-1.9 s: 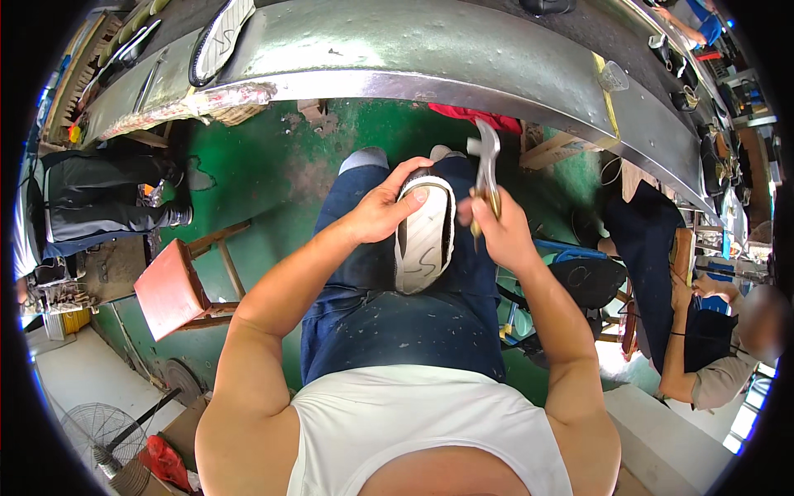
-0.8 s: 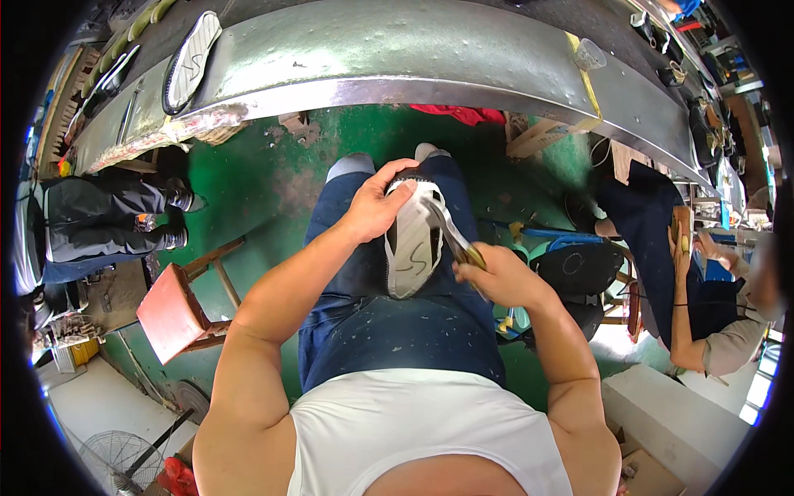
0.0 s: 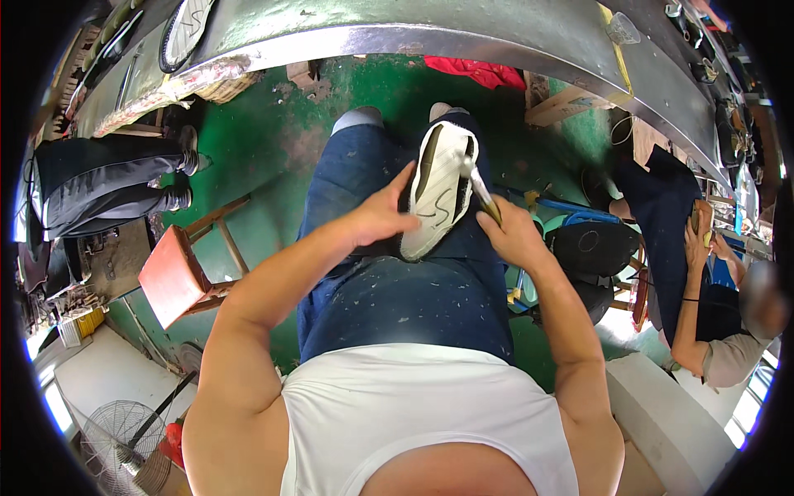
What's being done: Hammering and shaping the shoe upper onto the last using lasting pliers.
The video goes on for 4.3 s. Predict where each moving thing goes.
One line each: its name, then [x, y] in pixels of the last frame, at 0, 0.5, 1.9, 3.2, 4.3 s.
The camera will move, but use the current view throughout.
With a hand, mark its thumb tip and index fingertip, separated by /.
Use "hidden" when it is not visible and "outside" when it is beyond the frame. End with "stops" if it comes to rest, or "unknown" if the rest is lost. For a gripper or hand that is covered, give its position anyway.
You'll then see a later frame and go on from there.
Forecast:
metal lasting pliers: [480, 188] [453, 220] [500, 195] [452, 197] [480, 182]
left hand: [417, 219]/[420, 160] [414, 189]/[416, 175] [406, 221]/[405, 156] [427, 166]/[430, 158] [445, 176]/[442, 167]
right hand: [482, 220]/[489, 196] [477, 242]/[479, 224] [492, 221]/[490, 216] [452, 226]/[453, 227] [486, 202]/[492, 217]

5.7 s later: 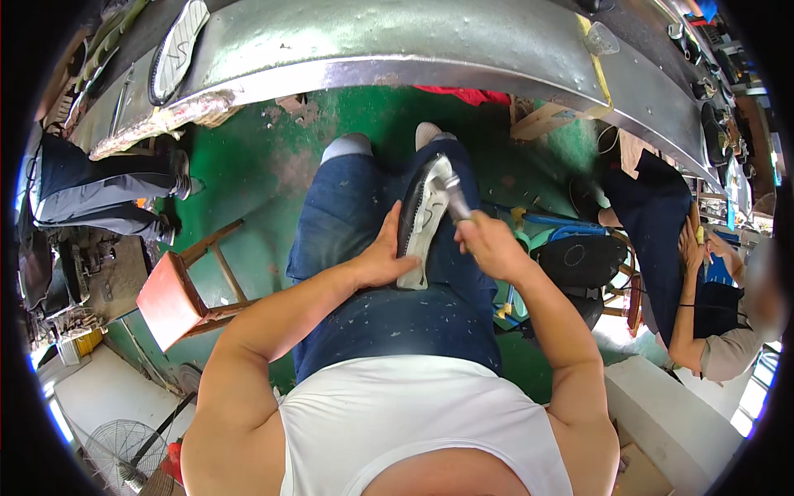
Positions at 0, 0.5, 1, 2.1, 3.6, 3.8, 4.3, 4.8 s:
metal lasting pliers: [455, 198] [523, 83] [527, 52] [517, 61] [453, 113] [405, 166] [372, 189] [429, 212]
black shoe with white insole: [423, 221] [390, 158] outside outside outside hidden hidden hidden
black shoe with white insole: [177, 51] [177, 51] [177, 51] [177, 51] [207, 161] [362, 220] [387, 229] [378, 223]
black shoe with white insole: hidden outside outside outside [252, 31] stops
black shoe with white insole: hidden outside outside outside [198, 46] stops
left hand: [415, 259]/[395, 206] [396, 127]/[394, 122] outside outside [186, 144]/[171, 97] [354, 198]/[350, 143] [389, 185]/[396, 152] [368, 179]/[376, 151]
right hand: [460, 227]/[463, 244] [526, 110]/[546, 88] [535, 71]/[552, 50] [528, 78]/[545, 53] [440, 149]/[446, 125] [383, 213]/[392, 175] [418, 185]/[405, 161] [429, 244]/[423, 234]

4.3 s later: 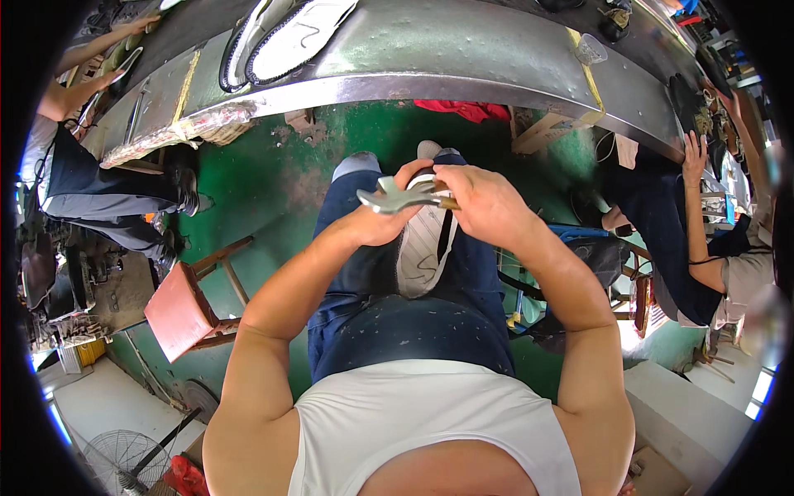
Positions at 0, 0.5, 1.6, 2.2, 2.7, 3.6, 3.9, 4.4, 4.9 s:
metal lasting pliers: [412, 198] [464, 222] [446, 219] [445, 224] [493, 223] [475, 155] [473, 187] [479, 230] [442, 246]
black shoe with white insole: [424, 238] [414, 232] [412, 235] [416, 237] [430, 261] [439, 240] [430, 211] [430, 228] [432, 230]
left hand: [429, 195]/[432, 165] [408, 189]/[413, 163] [405, 199]/[412, 167] [412, 191]/[412, 165] [429, 296]/[430, 226] [433, 269]/[423, 215] [417, 199]/[414, 194] [417, 245]/[424, 210] [401, 207]/[416, 214]
right hand: [455, 195]/[445, 173] [466, 251]/[458, 243] [452, 242]/[456, 230] [460, 250]/[467, 237] [463, 264]/[471, 236] [458, 193]/[462, 184] [445, 218]/[460, 211] [479, 260]/[484, 251] [462, 270]/[470, 260]

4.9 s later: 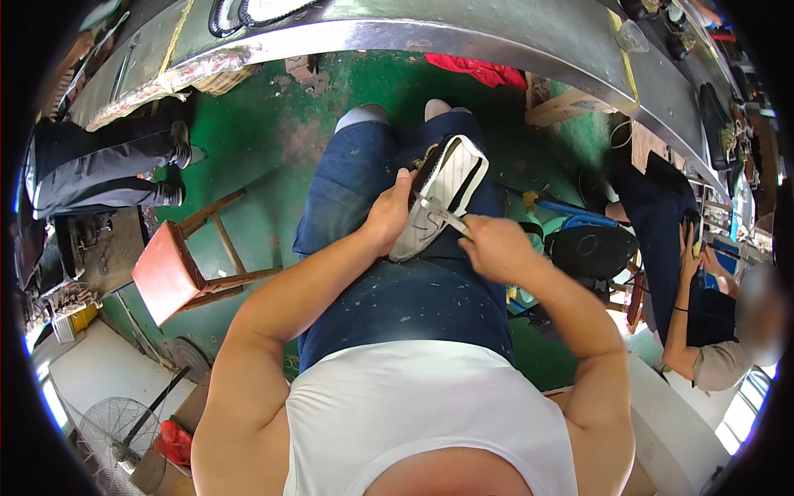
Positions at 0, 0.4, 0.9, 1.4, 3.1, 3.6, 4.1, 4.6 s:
metal lasting pliers: [447, 217] [463, 192] [469, 178] [467, 201] [466, 186] [477, 200] [473, 158] [463, 222]
left hand: [406, 170]/[420, 178] [419, 181]/[421, 163] [437, 206]/[452, 169] [411, 227]/[402, 167] [434, 165]/[425, 158] [458, 168]/[439, 165] stops
right hand: [466, 245]/[476, 235] [476, 220]/[484, 206] [475, 199]/[488, 201] [467, 230]/[471, 222] [470, 209]/[473, 221] [486, 225]/[468, 226] [485, 182]/[495, 191] [481, 245]/[490, 244]

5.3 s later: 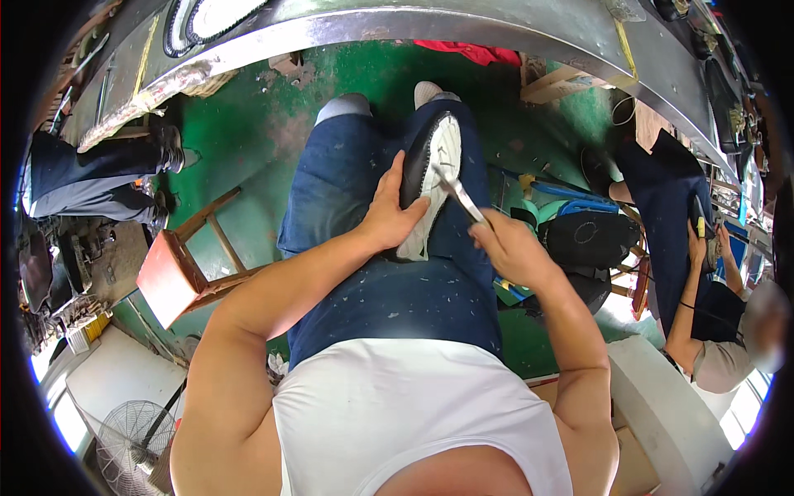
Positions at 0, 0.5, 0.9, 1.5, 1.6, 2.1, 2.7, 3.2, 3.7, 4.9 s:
metal lasting pliers: [462, 196] [440, 206] [477, 201] [478, 187] [476, 185] [471, 186] [406, 180] [415, 171] [451, 167] [427, 218]
black shoe with white insole: [428, 186] [423, 180] [439, 88] outside stops
black shoe with white insole: [226, 15] [226, 15] [226, 15] [226, 15] [226, 15] [290, 35] [362, 194] [366, 191] [385, 190] [420, 190]
left hand: [427, 205]/[396, 154] [416, 222]/[393, 151] [477, 38]/[461, 26] outside outside outside [356, 148]/[361, 110] [364, 149]/[377, 113] [390, 141]/[397, 115] [388, 232]/[385, 174]
right hand: [471, 233]/[476, 236] [454, 229]/[459, 234] [486, 210]/[465, 222] [488, 195]/[464, 212] [488, 194]/[465, 212] [466, 215]/[457, 202] [416, 216]/[404, 213] [420, 202]/[423, 186] [448, 213]/[453, 209] [459, 240]/[453, 202]

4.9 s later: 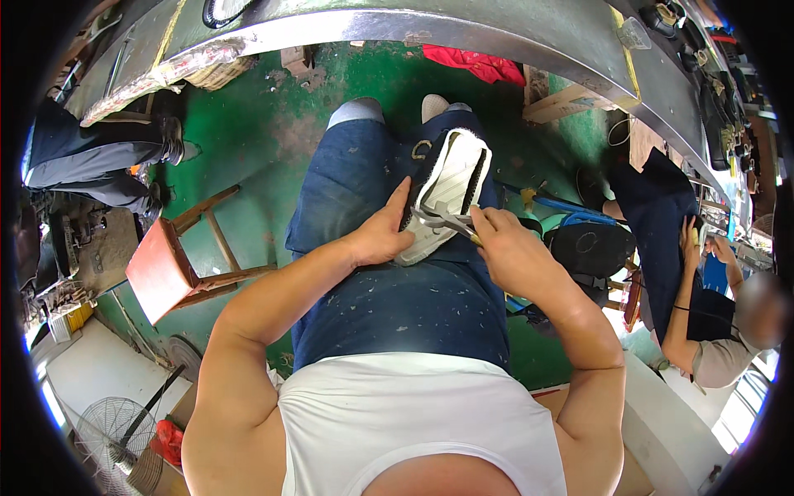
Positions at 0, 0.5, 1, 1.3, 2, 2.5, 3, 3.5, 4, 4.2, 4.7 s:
metal lasting pliers: [452, 223] [451, 227] [474, 203] [481, 203] [473, 178] [480, 201] [494, 200] [461, 198] [455, 197] [459, 203] [496, 171]
black shoe with white insole: [443, 196] [441, 188] [449, 190] [449, 190] [443, 187] [437, 181] [424, 185] [434, 197] [432, 188] [434, 192] [436, 194]
left hand: [408, 235]/[407, 179] [405, 176]/[407, 169] [430, 198]/[440, 163] [435, 202]/[453, 170] [437, 209]/[457, 176] [401, 228]/[409, 159] [457, 118]/[448, 130] [414, 167]/[431, 164] [430, 161]/[429, 148] [437, 164]/[433, 152] [448, 166]/[439, 159]
right hand: [482, 246]/[477, 209] [468, 251]/[471, 222] [483, 228]/[490, 211] [491, 227]/[495, 222] [485, 194]/[489, 191] [480, 229]/[479, 225] [491, 234]/[489, 223] [483, 225]/[493, 213] [453, 226]/[456, 234] [454, 226]/[448, 235] [499, 198]/[496, 212]

